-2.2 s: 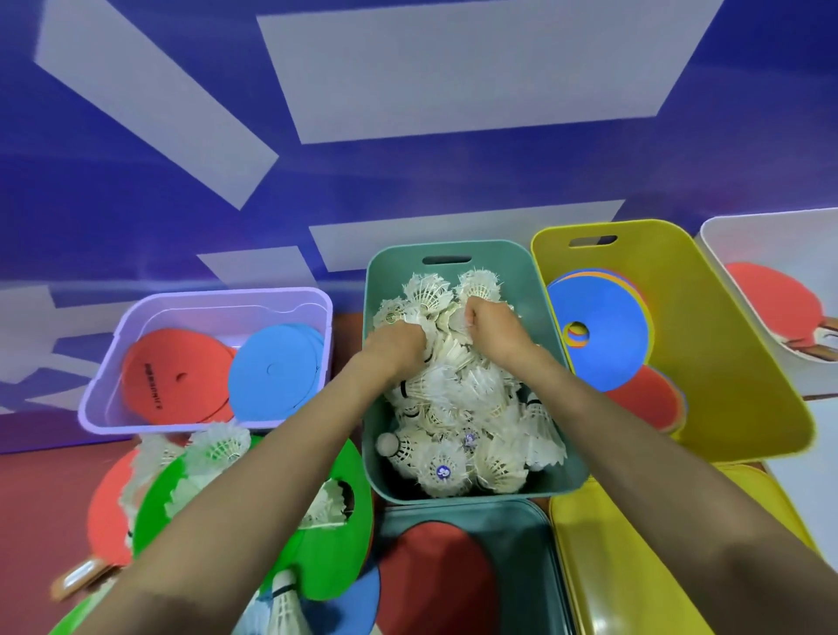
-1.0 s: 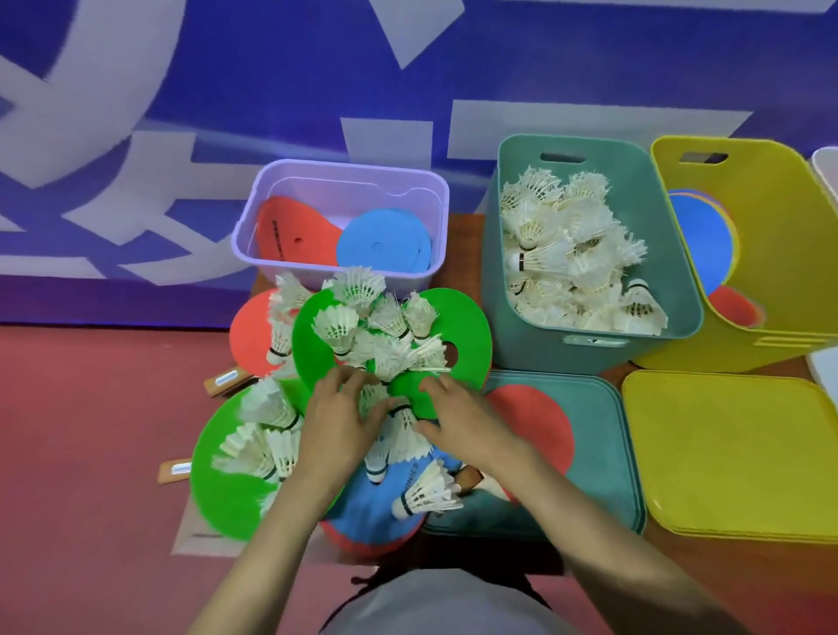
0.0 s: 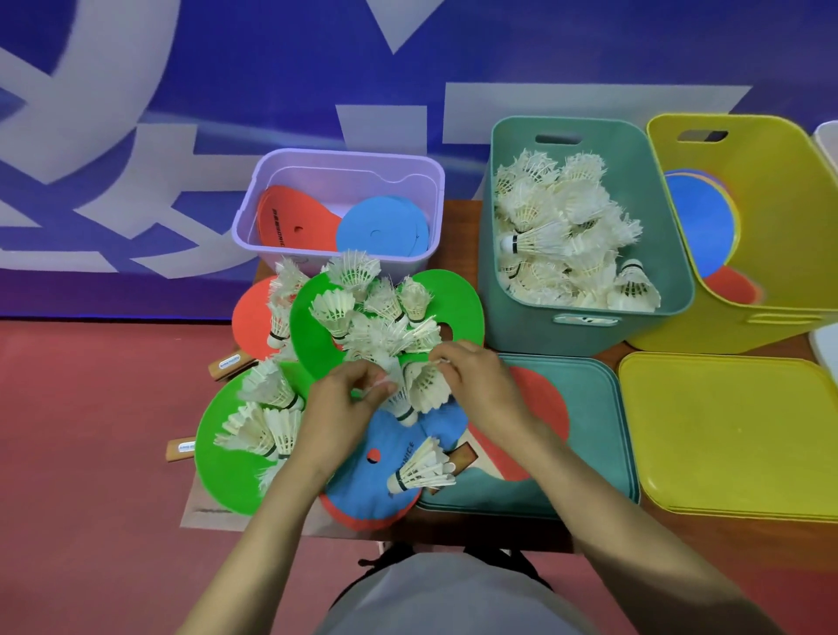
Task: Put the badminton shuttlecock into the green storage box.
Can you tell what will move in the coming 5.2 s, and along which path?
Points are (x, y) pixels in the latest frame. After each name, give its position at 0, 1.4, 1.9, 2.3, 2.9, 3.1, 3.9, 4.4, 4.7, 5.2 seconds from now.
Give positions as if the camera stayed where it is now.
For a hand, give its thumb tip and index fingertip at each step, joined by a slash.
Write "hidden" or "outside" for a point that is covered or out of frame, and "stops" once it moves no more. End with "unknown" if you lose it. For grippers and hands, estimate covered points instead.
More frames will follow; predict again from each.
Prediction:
white shuttlecock: (397, 397) (532, 156) stops
white shuttlecock: (427, 385) (597, 143) (580, 165) stops
white shuttlecock: (333, 312) (333, 312) (333, 312) (333, 312) (333, 312) (333, 311) (430, 231) (552, 176) (528, 183) (526, 195)
white shuttlecock: (422, 336) (422, 336) (422, 336) (422, 336) (422, 336) (418, 337) (492, 242) (631, 196) (575, 202) (566, 204)
left hand: (392, 385)/(386, 389) (532, 150)/(541, 151) (536, 168)/(546, 138) (493, 238)/(490, 206) (343, 358)/(343, 316) (331, 349)/(341, 314) (433, 260)/(428, 253) (556, 179)/(559, 174) (520, 195)/(533, 192) (519, 213)/(524, 216)
right hand: (443, 361)/(431, 353) (648, 122)/(633, 114) (611, 161)/(609, 135) (558, 233)/(560, 197) (427, 350)/(433, 306) (424, 348)/(425, 314) (518, 251)/(512, 233) (668, 186)/(658, 174) (616, 182)/(597, 173) (610, 200)/(585, 189)

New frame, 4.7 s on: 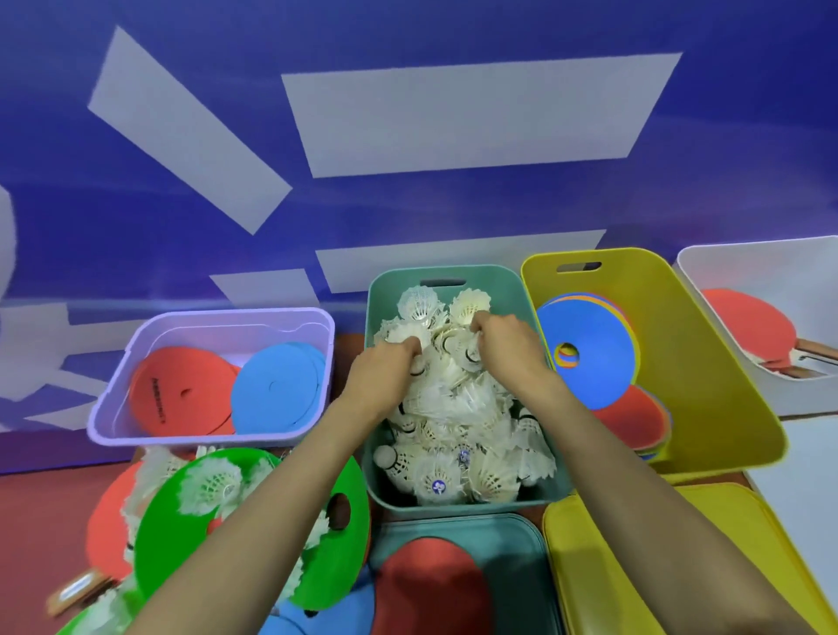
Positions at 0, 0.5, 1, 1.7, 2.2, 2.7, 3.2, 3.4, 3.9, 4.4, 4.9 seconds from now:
white shuttlecock: (209, 486) (209, 486) (209, 486) (209, 486) (206, 488) (260, 455) (426, 426) (442, 451) (448, 457) (430, 473) hidden
white shuttlecock: hidden hidden hidden (283, 532) (281, 519) (362, 448) (516, 423) (488, 452) (479, 462) (484, 475) hidden
left hand: (396, 359)/(412, 351) (405, 370)/(413, 368) (368, 426)/(372, 395) (186, 549)/(196, 495) (189, 518)/(202, 507) (249, 494)/(257, 486) (427, 442)/(433, 437) (428, 459)/(435, 454) (431, 467)/(440, 469) (415, 459)/(417, 427) (209, 547)/(207, 516)
right hand: (493, 334)/(476, 323) (494, 348)/(472, 334) (447, 416)/(444, 366) (296, 558)/(292, 505) (298, 540)/(299, 536) (386, 473)/(387, 459) (537, 422)/(532, 421) (505, 439)/(500, 445) (501, 458)/(482, 459) (472, 447)/(464, 406) (255, 513)/(249, 469)

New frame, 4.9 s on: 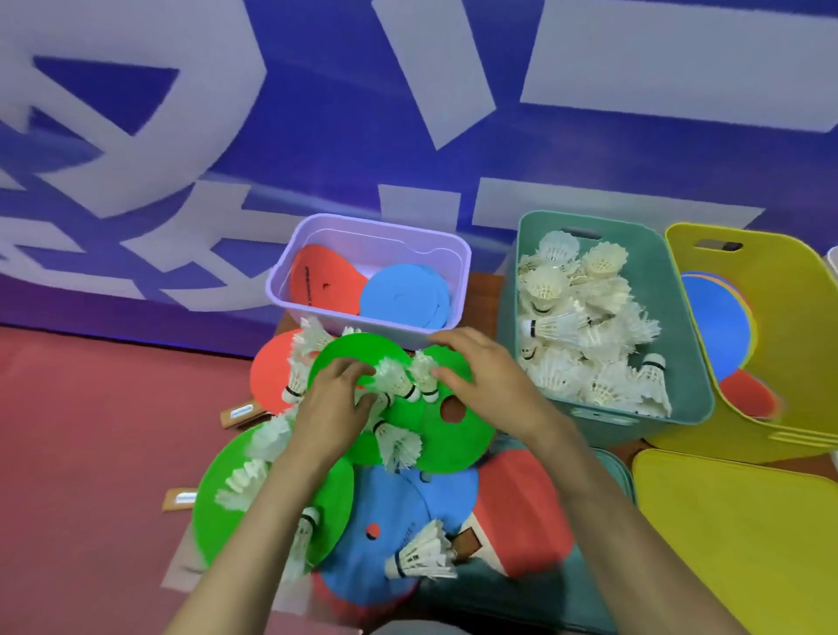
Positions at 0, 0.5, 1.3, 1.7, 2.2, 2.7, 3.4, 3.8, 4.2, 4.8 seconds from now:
white shuttlecock: (372, 405) (378, 405) (493, 312) (577, 273) (564, 242) (550, 257) (550, 250) stops
white shuttlecock: (424, 374) (425, 385) (576, 318) (652, 274) (590, 252) (596, 261) stops
white shuttlecock: (395, 380) (395, 380) (395, 380) (395, 380) (395, 380) (395, 380) (395, 380) (395, 380) (393, 397) (439, 321)
white shuttlecock: (397, 444) (397, 444) (397, 444) (397, 444) (397, 444) (397, 444) (397, 444) (397, 444) (409, 413) (490, 334)
left hand: (373, 394)/(370, 372) (355, 405)/(379, 381) (465, 317)/(474, 305) (595, 291)/(561, 254) (552, 249)/(549, 234) (545, 271)/(551, 259) (500, 334)/(493, 303) (357, 415)/(358, 388) (378, 407)/(382, 382) (424, 341)/(423, 322)
right hand: (433, 368)/(428, 335) (438, 388)/(426, 361) (584, 330)/(582, 318) (667, 284)/(672, 275) (614, 263)/(600, 253) (594, 274)/(591, 270) (563, 303)/(554, 281) (424, 414)/(430, 374) (424, 415)/(427, 393) (515, 349)/(511, 332)

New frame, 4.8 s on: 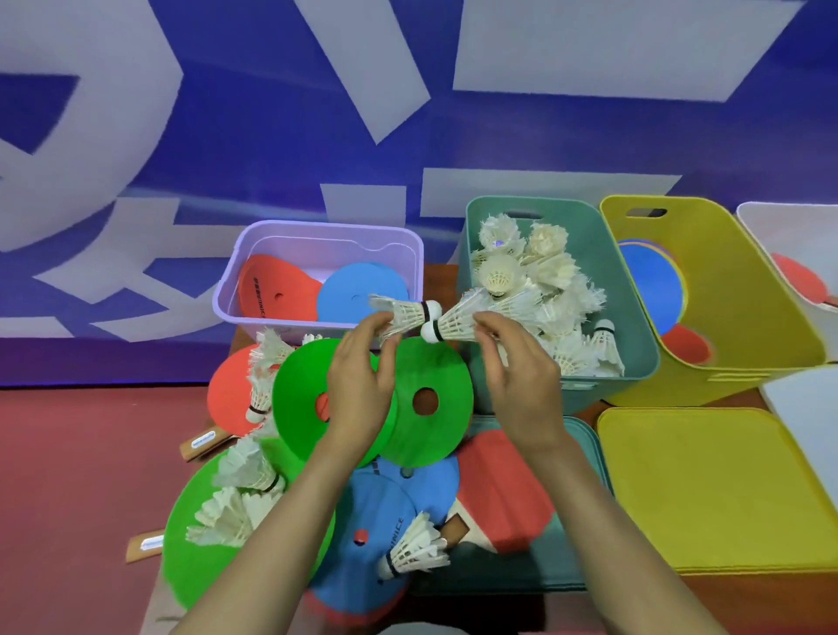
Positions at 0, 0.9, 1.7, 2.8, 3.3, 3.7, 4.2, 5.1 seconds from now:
white shuttlecock: (406, 314) (508, 270) (508, 286) hidden hidden hidden hidden hidden
white shuttlecock: (458, 319) (557, 265) (537, 287) hidden hidden hidden hidden hidden
white shuttlecock: (219, 520) (219, 520) (219, 520) (219, 520) (219, 514) (308, 458) (441, 332) (495, 226)
white shuttlecock: (414, 547) hidden hidden (415, 544) (384, 489) (397, 435) (508, 325) (601, 215)
left hand: (393, 336)/(390, 317) (507, 275)/(504, 273) (509, 308)/(509, 310) (324, 517)/(328, 494) (274, 529)/(281, 501) (308, 453)/(310, 450) (429, 334)/(422, 338) (495, 244)/(499, 225)
right hand: (483, 331)/(478, 315) (594, 250)/(584, 244) (565, 298)/(550, 291) (411, 530)/(419, 486) (384, 478)/(381, 457) (403, 433)/(397, 409) (531, 327)/(527, 301) (603, 231)/(594, 208)

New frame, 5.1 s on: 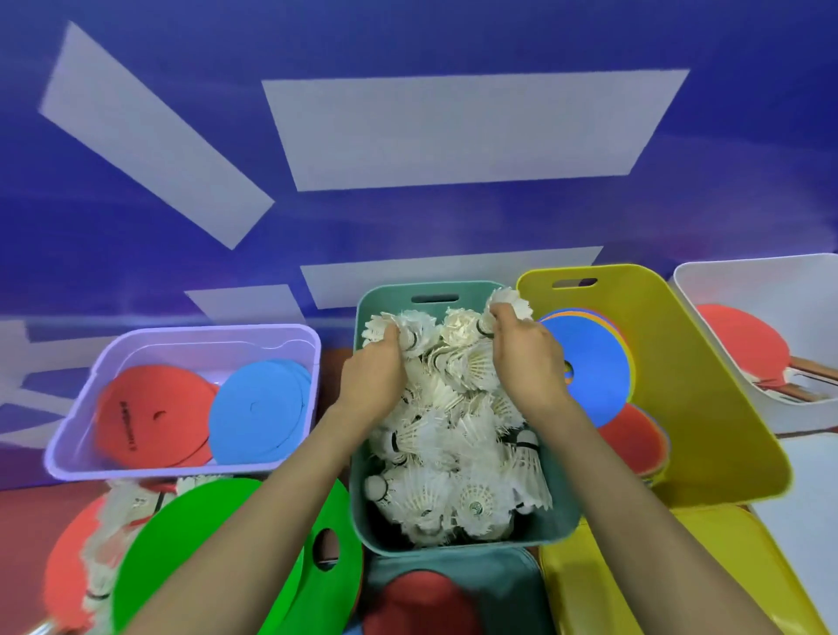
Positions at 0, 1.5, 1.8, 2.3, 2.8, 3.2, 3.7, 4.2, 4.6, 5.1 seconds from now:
white shuttlecock: (381, 333) (415, 368) (408, 382) hidden hidden hidden hidden hidden hidden hidden
white shuttlecock: (504, 310) (463, 408) hidden hidden hidden hidden hidden hidden hidden hidden
white shuttlecock: outside outside outside outside outside outside outside (78, 620) (354, 475) (422, 450)
white shuttlecock: outside outside outside outside outside outside outside (214, 564) (481, 423) (518, 415)
left hand: (386, 352)/(392, 326) (431, 382)/(420, 385) (384, 420)/(385, 391) outside outside outside outside outside (347, 481)/(340, 476) (406, 457)/(417, 455)
right hand: (509, 329)/(498, 300) (458, 427)/(455, 407) (443, 429)/(436, 386) outside/(150, 595) outside outside outside (219, 626)/(214, 624) (493, 486)/(487, 477) (533, 439)/(517, 427)

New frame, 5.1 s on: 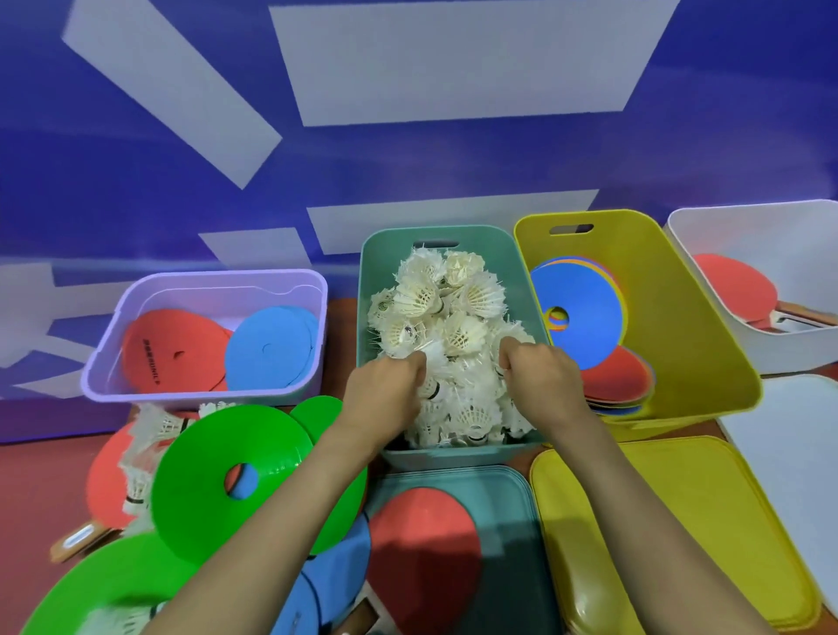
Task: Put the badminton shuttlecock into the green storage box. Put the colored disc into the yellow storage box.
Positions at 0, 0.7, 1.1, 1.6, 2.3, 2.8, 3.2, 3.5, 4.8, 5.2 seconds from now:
white shuttlecock: (422, 368) (422, 398) (398, 416) hidden hidden hidden hidden hidden hidden hidden
white shuttlecock: (512, 347) (500, 369) (514, 358) (514, 358) (514, 358) (514, 358) hidden hidden hidden hidden
white shuttlecock: (120, 621) (120, 621) (120, 621) outside (67, 626) (68, 565) (312, 439) (418, 415) (401, 424) hidden
white shuttlecock: (138, 484) (138, 484) (138, 484) (138, 484) (112, 492) (140, 444) (425, 388) (507, 390) (464, 433) hidden
left hand: (407, 376)/(417, 374) (418, 416)/(428, 402) (269, 458)/(259, 411) outside/(88, 599) (77, 630)/(62, 597) (89, 566)/(62, 542) (316, 451)/(300, 426) (407, 412)/(421, 385) (292, 461)/(290, 436) (145, 530)/(134, 484)
right hand: (524, 362)/(509, 353) (480, 373)/(486, 353) (309, 463)/(310, 420) (141, 607)/(131, 555) (128, 478)/(115, 459) (170, 459)/(170, 443) (445, 412)/(440, 398) (527, 398)/(522, 390) (338, 477)/(333, 440) (227, 512)/(227, 455)

